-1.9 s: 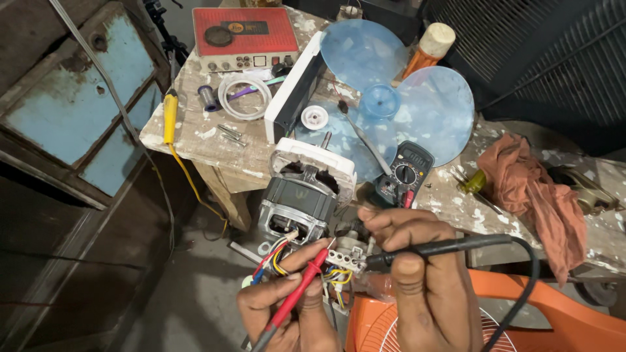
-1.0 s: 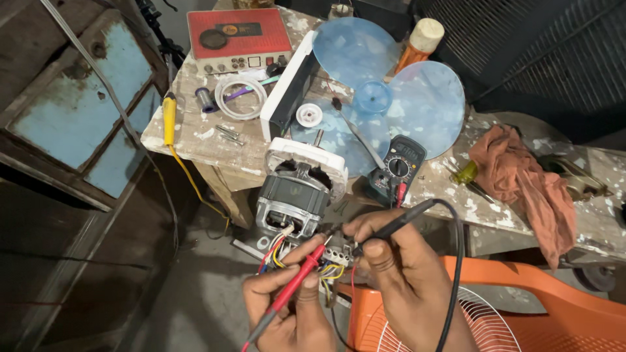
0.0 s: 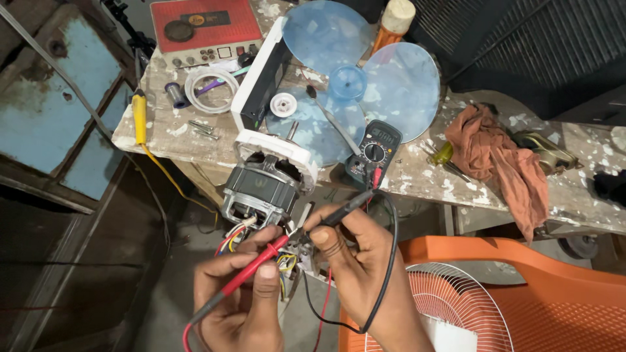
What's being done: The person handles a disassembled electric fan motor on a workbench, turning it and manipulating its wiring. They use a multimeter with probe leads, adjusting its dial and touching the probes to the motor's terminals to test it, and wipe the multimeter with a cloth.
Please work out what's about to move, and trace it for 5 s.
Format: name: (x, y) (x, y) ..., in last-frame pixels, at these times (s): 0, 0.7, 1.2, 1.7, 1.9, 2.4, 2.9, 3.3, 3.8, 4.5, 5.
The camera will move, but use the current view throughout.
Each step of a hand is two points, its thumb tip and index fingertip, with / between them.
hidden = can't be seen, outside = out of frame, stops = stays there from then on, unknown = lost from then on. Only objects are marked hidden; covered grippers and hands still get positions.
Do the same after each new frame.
red multimeter probe: (245, 274) (236, 279) (207, 283) (219, 243) (222, 240) (233, 236) (234, 252) (222, 271) (239, 276) (223, 273) (222, 273)
black multimeter probe: (338, 214) (339, 217) (337, 209) (339, 211) (339, 212) (335, 219) (332, 213) (341, 216) (353, 212) (342, 207) (344, 204)
white switch block with coloured wires: (293, 251) (289, 241) (285, 240) (285, 241) (285, 242) (286, 248) (289, 241) (287, 242) (281, 235) stops
left hand: (272, 262)/(250, 257) (258, 265)/(245, 265) (239, 265)/(219, 267) (244, 249)/(236, 240) (248, 246)/(240, 235) (261, 248)/(249, 230) (257, 252)/(251, 239) (244, 263)/(245, 254) (264, 263)/(261, 254) (247, 255)/(243, 245) (246, 253)/(243, 246)
right hand: (314, 229)/(310, 229) (308, 228)/(308, 225) (311, 223)/(307, 219) (314, 225)/(311, 220) (312, 228)/(309, 223) (310, 233)/(307, 230) (304, 228)/(309, 226) (319, 228)/(315, 225) (328, 224)/(323, 217) (317, 220)/(312, 212) (317, 217)/(313, 208)

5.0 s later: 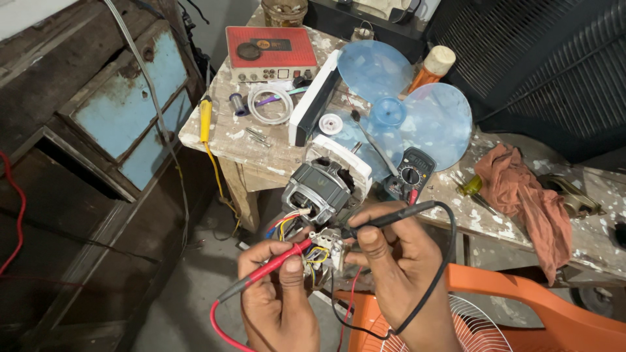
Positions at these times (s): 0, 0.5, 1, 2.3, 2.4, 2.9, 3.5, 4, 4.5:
red multimeter probe: (267, 269) (275, 273) (268, 274) (263, 251) (260, 236) (254, 237) (263, 245) (264, 243) (269, 242)
black multimeter probe: (388, 219) (369, 222) (357, 228) (355, 235) (355, 235) (352, 245) (350, 253) (347, 252) (339, 239)
white switch block with coloured wires: (326, 241) (326, 248) (321, 253) (312, 261) (310, 262) stops
left hand: (292, 254)/(288, 247) (300, 257)/(293, 251) (292, 264)/(287, 256) (284, 264)/(290, 256) (282, 260)/(288, 255) (283, 253)/(284, 246) (290, 257)/(291, 253) (287, 256)/(288, 252) (297, 259)/(299, 254)
right hand: (365, 227)/(357, 220) (347, 234)/(342, 230) (336, 241)/(334, 240) (342, 242)/(330, 241) (338, 245)/(328, 244) (333, 252)/(325, 253) (332, 259)/(324, 259) (329, 260)/(322, 259) (327, 251)/(318, 252)

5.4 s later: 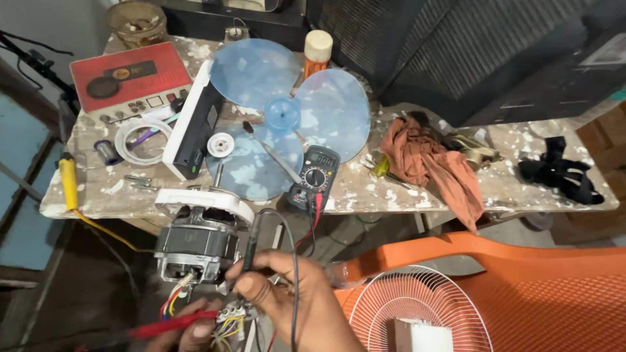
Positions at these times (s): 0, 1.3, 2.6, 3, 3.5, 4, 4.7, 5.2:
red multimeter probe: (166, 326) (174, 289) (162, 269) (155, 278) (158, 277) (158, 283) (175, 276) (161, 290)
black multimeter probe: (250, 249) (261, 242) (246, 239) (240, 243) (236, 246) (276, 230) (282, 243) (261, 235)
white switch block with coloured wires: (232, 315) (249, 293) (234, 287) (230, 294) (230, 296) (242, 286) (254, 288) (244, 291)
left hand: (198, 318)/(199, 305) (220, 301)/(212, 293) (205, 282)/(198, 273) (201, 288)/(194, 283) (202, 288)/(199, 283) (195, 285)/(204, 283) (208, 282)/(225, 280) (195, 290)/(206, 277)
right hand: (242, 281)/(239, 275) (262, 261)/(255, 256) (242, 265)/(238, 255) (246, 267)/(243, 253) (237, 273)/(234, 263) (260, 256)/(261, 249) (267, 261)/(268, 254) (248, 268)/(247, 264)

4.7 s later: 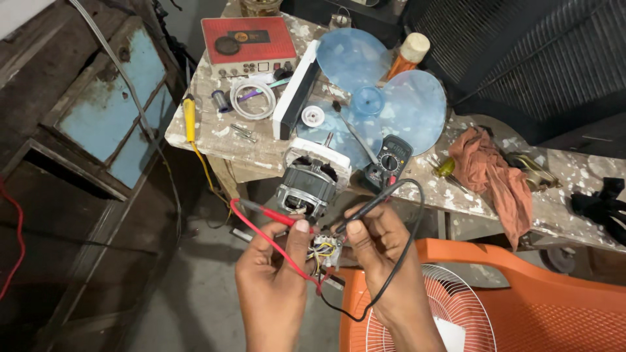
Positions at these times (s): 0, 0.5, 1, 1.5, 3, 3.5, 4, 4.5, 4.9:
red multimeter probe: (274, 215) (261, 224) (250, 231) (245, 231) (231, 226) (214, 248) (200, 262) (212, 260) (241, 265)
black multimeter probe: (364, 210) (350, 199) (344, 199) (333, 204) (340, 196) (342, 211) (349, 226) (325, 228) (358, 260)
white switch block with coloured wires: (327, 243) (320, 244) (315, 243) (307, 248) (297, 245) (280, 248) stops
left hand: (301, 226)/(310, 229) (289, 230)/(293, 223) (278, 231)/(282, 224) (274, 233)/(279, 226) (258, 232)/(271, 225) (241, 242)/(249, 236) (226, 257)/(239, 248) (241, 256)/(240, 247) (256, 282)/(247, 241)
right hand: (350, 222)/(348, 217) (336, 223)/(331, 220) (332, 220)/(325, 217) (323, 223)/(319, 222) (328, 217)/(322, 213) (328, 222)/(323, 225) (330, 237)/(330, 233) (307, 242)/(307, 233) (341, 266)/(342, 236)

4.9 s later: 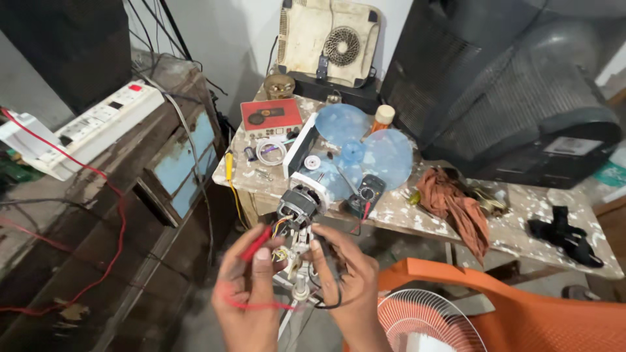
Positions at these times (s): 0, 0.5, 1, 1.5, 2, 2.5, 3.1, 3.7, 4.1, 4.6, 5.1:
red multimeter probe: (255, 243) (284, 275) (245, 268) (260, 245) (318, 194) (348, 159) (368, 137) (369, 178) (378, 173) stops
black multimeter probe: (326, 246) (320, 250) (270, 264) (295, 256) (343, 202) (350, 173) (362, 165) (368, 190) (374, 186) hidden hidden
grey toothbrush: (343, 176) (343, 176) (343, 176) (343, 176) (343, 176) (343, 176) (343, 176) (343, 176) (343, 176) (343, 176) (299, 157)
left hand: (263, 253)/(259, 231) (288, 270)/(283, 244) (283, 274)/(271, 245) (266, 252)/(259, 227) (319, 216)/(332, 222) (350, 187)/(351, 191) (355, 164)/(354, 170) (321, 180)/(319, 183) (312, 183)/(306, 179) (297, 192)/(288, 185) (282, 125)/(273, 122)
right hand: (315, 249)/(317, 232) (326, 269)/(318, 237) (286, 284)/(278, 260) (320, 267)/(318, 265) (354, 218)/(345, 223) (360, 204)/(352, 211) (371, 178)/(367, 182) (377, 198)/(377, 198) (378, 200)/(381, 190) (343, 196)/(349, 191) (312, 178)/(322, 174)

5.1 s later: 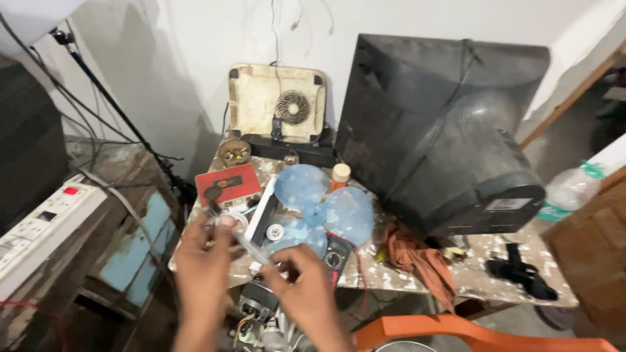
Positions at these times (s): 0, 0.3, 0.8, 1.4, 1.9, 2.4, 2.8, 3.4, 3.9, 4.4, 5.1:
grey toothbrush: (250, 248) (224, 270) (222, 298) (295, 328) (286, 345) (278, 350) outside (266, 346) (263, 340) stops
fan motor on stand: (260, 296) (260, 296) (260, 296) (260, 296) (260, 296) (262, 295) (256, 297) (251, 302) (254, 305) (251, 306) (238, 312)
left hand: (228, 223)/(221, 214) (182, 220)/(186, 214) (188, 269)/(202, 263) (260, 333)/(248, 321) outside/(267, 336) outside/(262, 338) outside/(253, 331) (258, 345)/(248, 332) (253, 340)/(241, 326) (258, 341)/(245, 328) (257, 344)/(242, 331)
right hand: (266, 269)/(276, 263) (248, 297)/(262, 289) (236, 320)/(229, 289) (295, 348)/(299, 339) outside/(299, 351) outside/(297, 350) outside outside/(284, 348) outside/(281, 345) outside/(285, 346) outside/(285, 345)

